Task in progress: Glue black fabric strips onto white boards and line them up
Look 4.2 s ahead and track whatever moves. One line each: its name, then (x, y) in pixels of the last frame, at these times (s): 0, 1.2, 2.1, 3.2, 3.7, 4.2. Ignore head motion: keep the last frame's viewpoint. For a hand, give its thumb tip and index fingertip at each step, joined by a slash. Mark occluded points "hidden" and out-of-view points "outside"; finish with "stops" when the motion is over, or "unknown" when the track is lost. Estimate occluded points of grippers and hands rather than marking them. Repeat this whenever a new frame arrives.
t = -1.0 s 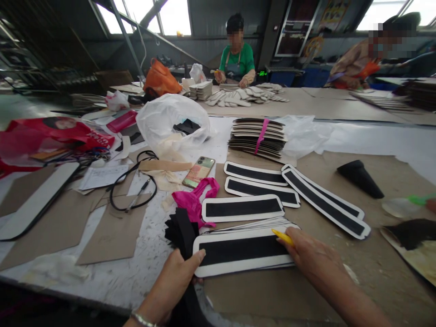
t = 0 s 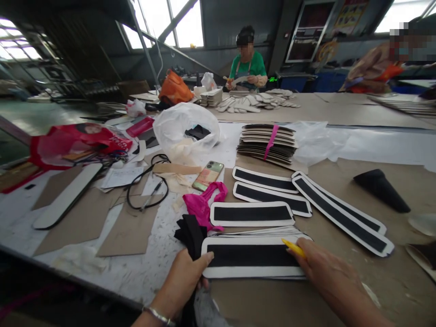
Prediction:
white board with black strip: (253, 256) (248, 257) (253, 257) (243, 269) (250, 282) (251, 282)
yellow plastic scraper: (294, 248) (294, 247) (314, 260) (331, 271) (340, 280) (349, 289)
bunch of black fabric strips: (191, 239) (193, 237) (190, 240) (172, 249) (170, 254) (170, 259)
left hand: (212, 253)/(211, 262) (216, 253)/(210, 262) (211, 258)/(206, 261) (194, 259)/(196, 254) (191, 265)/(200, 263) (194, 267)/(199, 254)
right hand: (296, 253)/(298, 258) (298, 250)/(301, 255) (314, 263)/(304, 248) (300, 264)/(312, 279) unknown

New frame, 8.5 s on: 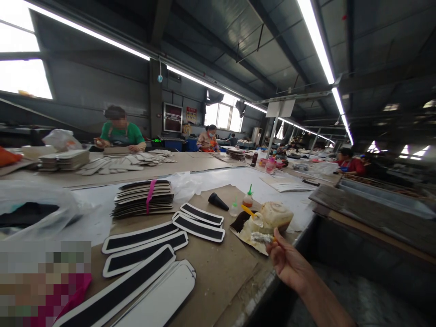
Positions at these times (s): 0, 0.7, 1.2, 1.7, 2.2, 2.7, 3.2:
yellow-handled glue brush: (268, 239) (262, 241) (141, 311) (142, 306) (175, 278) outside (149, 320)
right hand: (270, 229)/(276, 239) (258, 233)/(262, 238) (133, 307)/(136, 312) (122, 314)/(136, 309) (165, 279)/(173, 275) outside (144, 324)/(135, 317)

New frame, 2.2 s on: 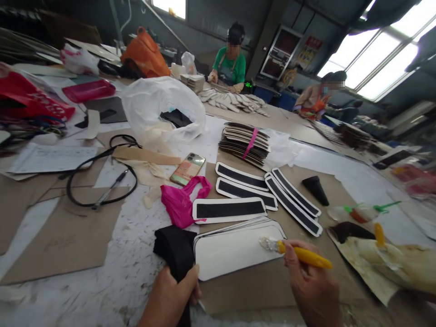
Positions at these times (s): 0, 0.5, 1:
yellow-handled glue brush: (295, 252) (269, 286) (280, 276)
right hand: (288, 246)/(286, 243) (260, 277)/(254, 266) (271, 272)/(265, 260)

